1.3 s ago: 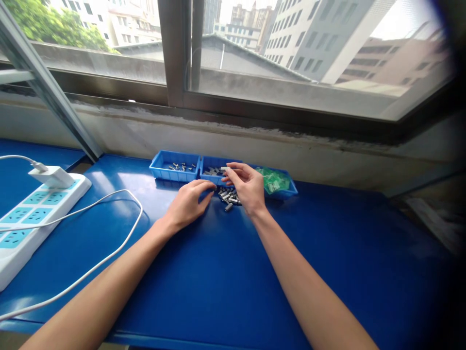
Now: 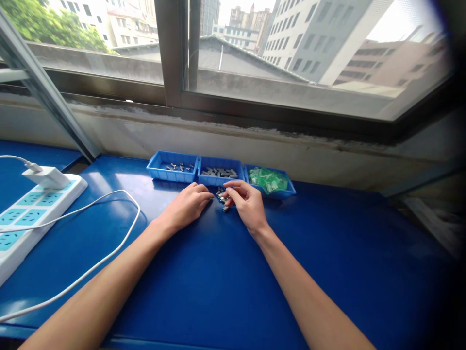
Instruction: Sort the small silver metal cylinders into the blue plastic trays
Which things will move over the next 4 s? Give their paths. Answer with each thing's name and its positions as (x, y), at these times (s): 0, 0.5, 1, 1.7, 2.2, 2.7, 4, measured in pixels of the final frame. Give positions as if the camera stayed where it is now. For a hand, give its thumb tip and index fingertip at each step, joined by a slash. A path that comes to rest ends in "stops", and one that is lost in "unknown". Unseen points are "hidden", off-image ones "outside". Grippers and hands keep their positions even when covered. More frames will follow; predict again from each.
small silver metal cylinder: hidden hidden (202, 186) (193, 174) hidden hidden hidden
small silver metal cylinder: hidden hidden hidden hidden hidden (206, 189) (180, 167)
left hand: (209, 200)/(217, 199) (213, 187)/(211, 182) (207, 180)/(204, 184) (193, 176)/(198, 172) (208, 201)/(214, 197) (207, 185)/(208, 177) (182, 163)/(178, 167)
right hand: (227, 188)/(224, 186) (226, 188)/(223, 187) (221, 192)/(218, 191) (221, 193)/(218, 192) (220, 193)/(217, 192) (220, 193)/(217, 193) (219, 195)/(215, 195)

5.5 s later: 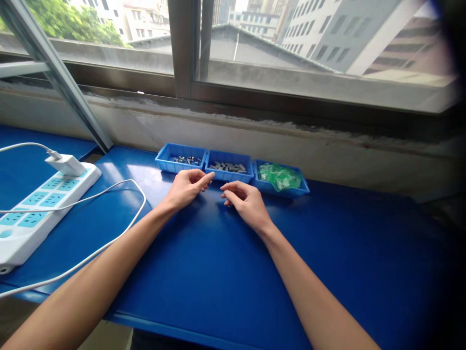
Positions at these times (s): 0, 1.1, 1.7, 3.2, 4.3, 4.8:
small silver metal cylinder: (211, 179) (188, 157) hidden hidden hidden hidden
small silver metal cylinder: hidden hidden (238, 197) (232, 181) hidden hidden
left hand: (215, 175)/(209, 186) (187, 153)/(185, 151) (227, 207)/(238, 195) (214, 196)/(222, 191) (223, 197)/(223, 189) (214, 193)/(217, 193)
right hand: (225, 191)/(221, 190) (224, 193)/(221, 191) (245, 197)/(238, 196) (236, 182)/(231, 185) (242, 186)/(237, 183) (241, 189)/(238, 190)

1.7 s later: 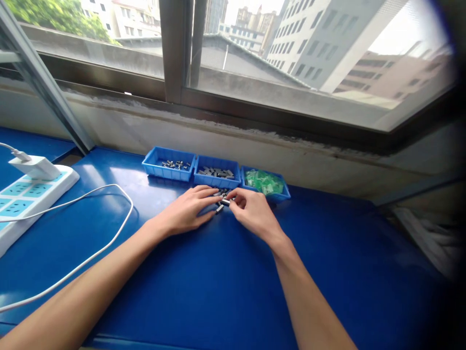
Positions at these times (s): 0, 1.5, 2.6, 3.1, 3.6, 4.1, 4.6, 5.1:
small silver metal cylinder: (226, 202) (221, 187) hidden hidden hidden hidden hidden hidden
small silver metal cylinder: hidden hidden hidden hidden (212, 188) (188, 165) (167, 160) hidden
left hand: (215, 212)/(226, 200) (202, 201)/(211, 196) (211, 202)/(212, 194) (203, 198)/(206, 198) (211, 189)/(210, 182) (191, 168)/(188, 163) (167, 160)/(171, 156) (206, 199)/(217, 189)
right hand: (233, 202)/(226, 201) (224, 188)/(219, 190) (230, 191)/(225, 189) (229, 194)/(226, 195) (226, 195)/(224, 199) (226, 196)/(223, 200) (226, 196)/(223, 200) (240, 202)/(236, 194)

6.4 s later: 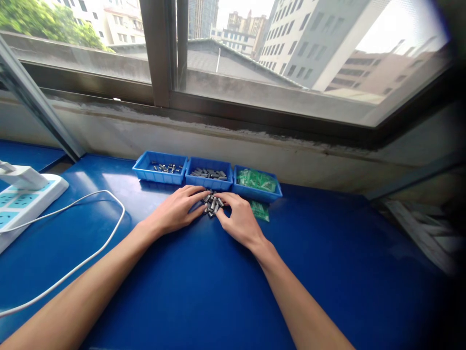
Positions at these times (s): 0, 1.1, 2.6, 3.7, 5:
small green circuit board: (260, 210) (250, 200) hidden hidden hidden
small silver metal cylinder: hidden hidden hidden (213, 197) (160, 166)
left hand: (206, 208)/(212, 193) (224, 226)/(231, 208) (193, 198)/(203, 196) (198, 207)/(201, 206) (161, 165)/(160, 163)
right hand: (221, 207)/(213, 195) (261, 203)/(253, 197) (203, 215)/(199, 200) (216, 198)/(213, 198) (201, 219)/(195, 214)

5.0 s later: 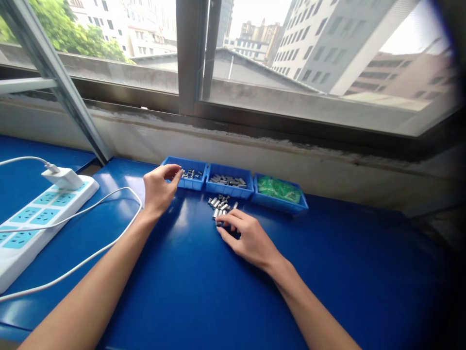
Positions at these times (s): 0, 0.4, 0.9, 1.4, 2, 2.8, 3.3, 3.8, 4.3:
small silver metal cylinder: hidden (221, 213) (241, 202) (232, 208) (185, 175) hidden hidden hidden hidden
left hand: (183, 171)/(182, 169) (206, 193)/(212, 191) (221, 206)/(228, 200) (233, 212)/(234, 211) (187, 176)/(187, 172) (220, 209)/(227, 203) (219, 209)/(220, 210) (218, 214)/(219, 214) (227, 210)/(234, 201)
right hand: (221, 228)/(215, 223) (223, 216)/(220, 216) (245, 198)/(243, 203) (236, 204)/(234, 206) (223, 221)/(218, 211) (236, 217)/(235, 217) (231, 214)/(226, 211) (232, 213)/(226, 205) (236, 203)/(239, 189)

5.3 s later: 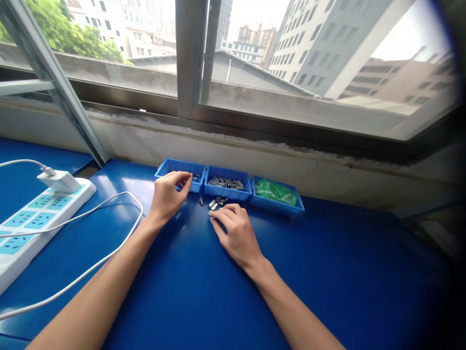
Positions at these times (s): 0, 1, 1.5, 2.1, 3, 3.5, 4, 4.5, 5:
small silver metal cylinder: hidden (240, 203) (226, 206) (186, 175) hidden hidden hidden hidden hidden
small silver metal cylinder: hidden hidden hidden hidden (230, 204) (227, 206) (210, 190) (189, 180) hidden
left hand: (191, 179)/(193, 178) (228, 209)/(232, 202) (224, 209)/(223, 209) (189, 176)/(186, 173) (218, 205)/(222, 200) (227, 211)/(230, 201) (211, 194)/(210, 192) (193, 181)/(192, 181) (196, 185)/(197, 179)
right hand: (214, 220)/(208, 216) (241, 200)/(239, 203) (233, 204)/(228, 201) (215, 222)/(208, 209) (234, 206)/(235, 202) (232, 207)/(233, 205) (229, 206)/(227, 206) (210, 217)/(204, 209) (202, 220)/(199, 208)

